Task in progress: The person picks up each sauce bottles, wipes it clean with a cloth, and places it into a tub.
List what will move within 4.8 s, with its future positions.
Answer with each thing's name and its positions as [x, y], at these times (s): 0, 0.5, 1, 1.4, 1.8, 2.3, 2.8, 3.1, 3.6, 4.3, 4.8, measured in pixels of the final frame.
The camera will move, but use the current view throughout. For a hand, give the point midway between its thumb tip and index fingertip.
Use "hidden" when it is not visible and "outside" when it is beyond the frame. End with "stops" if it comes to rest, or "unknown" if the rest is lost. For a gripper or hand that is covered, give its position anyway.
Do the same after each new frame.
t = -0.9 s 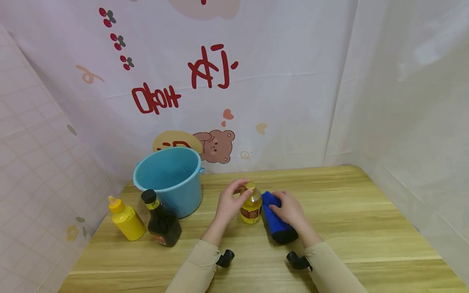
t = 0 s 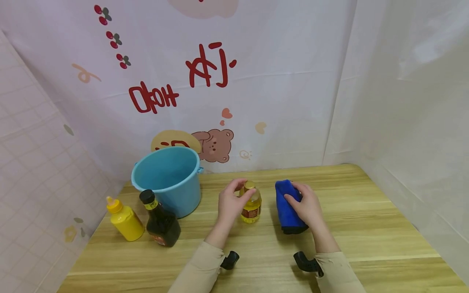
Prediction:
folded blue cloth: [290, 208] [290, 207] [289, 208] [288, 207] [284, 206] [270, 195] [269, 197] [271, 200] [273, 203] [277, 215] [276, 191]
right hand: [290, 190] [290, 190] [289, 190] [287, 190] [284, 188] [269, 179] [266, 182] [266, 185] [269, 187] [270, 197] [274, 175]

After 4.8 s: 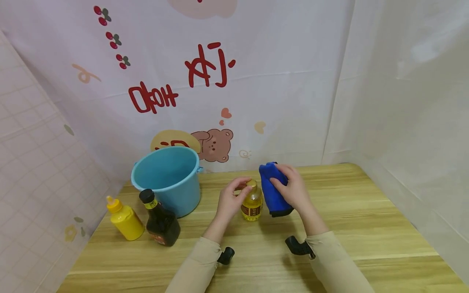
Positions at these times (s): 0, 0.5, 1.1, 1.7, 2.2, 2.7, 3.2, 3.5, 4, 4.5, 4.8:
folded blue cloth: [276, 190] [270, 197] [273, 202] [275, 210] [275, 215] [278, 208] [283, 205] [283, 204] [282, 203] [276, 197] [270, 193]
right hand: [273, 174] [265, 181] [268, 186] [270, 193] [268, 198] [273, 192] [280, 188] [281, 187] [280, 187] [274, 179] [267, 176]

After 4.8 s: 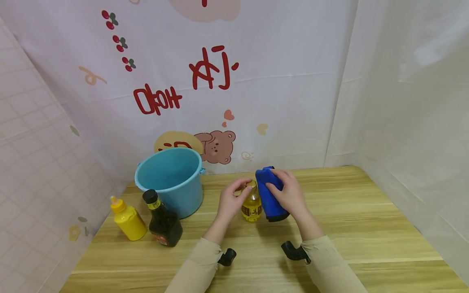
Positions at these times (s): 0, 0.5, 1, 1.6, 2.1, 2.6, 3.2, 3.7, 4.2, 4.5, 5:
folded blue cloth: [272, 195] [268, 196] [272, 200] [275, 215] [277, 204] [268, 195] [269, 198] [271, 201] [272, 203] [274, 208] [274, 214]
right hand: [269, 178] [263, 181] [266, 185] [269, 197] [273, 186] [264, 178] [265, 182] [266, 186] [268, 187] [269, 191] [266, 197]

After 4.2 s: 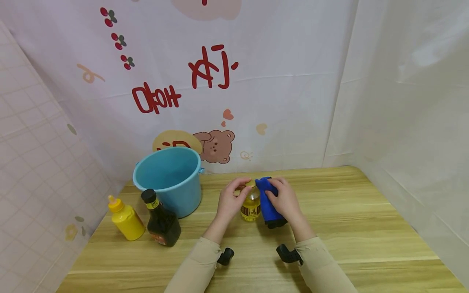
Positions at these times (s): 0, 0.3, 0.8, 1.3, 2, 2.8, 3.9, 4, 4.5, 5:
small yellow oil bottle: [251, 204] [250, 205] [251, 204] [251, 205] [251, 204] [251, 204] [208, 147] [199, 143] [180, 153] [183, 166]
folded blue cloth: [271, 203] [272, 208] [273, 214] [290, 203] [302, 207] [306, 207] [308, 207] [307, 206] stops
left hand: [252, 184] [252, 184] [252, 184] [252, 184] [255, 186] [256, 188] [203, 124] [194, 118] [174, 129] [179, 151]
right hand: [267, 186] [268, 191] [265, 197] [287, 186] [300, 191] stops

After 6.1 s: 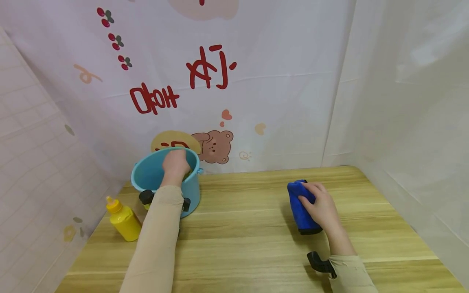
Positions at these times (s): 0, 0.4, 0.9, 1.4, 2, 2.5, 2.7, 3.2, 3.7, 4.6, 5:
dark sauce bottle with black cap: [149, 207] [149, 207] [149, 207] [149, 207] [149, 207] [149, 207] [149, 207] [149, 207] [162, 223] [172, 223] [205, 213]
left hand: [186, 164] [187, 166] [189, 166] [209, 154] [212, 165] [179, 173] [163, 179] [144, 193] [148, 200] [162, 198] [200, 187]

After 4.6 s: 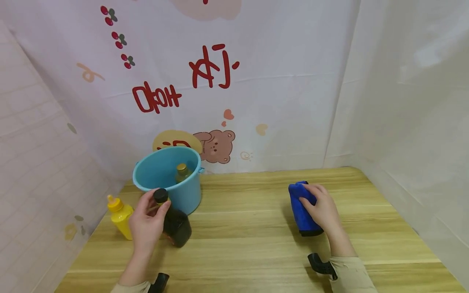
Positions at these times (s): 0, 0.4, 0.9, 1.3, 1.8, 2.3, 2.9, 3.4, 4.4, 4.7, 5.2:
folded blue cloth: [304, 208] [305, 208] [304, 209] [305, 208] [303, 208] [299, 206] [279, 195] [265, 193] [271, 213] [270, 214] [270, 221]
dark sauce bottle with black cap: [174, 222] [208, 212] [239, 208] [248, 204] stops
left hand: [164, 197] [202, 186] [239, 182] [252, 180] stops
right hand: [304, 192] [304, 192] [303, 192] [304, 192] [302, 192] [298, 190] [280, 178] [265, 176] [267, 197] [268, 198] [266, 204]

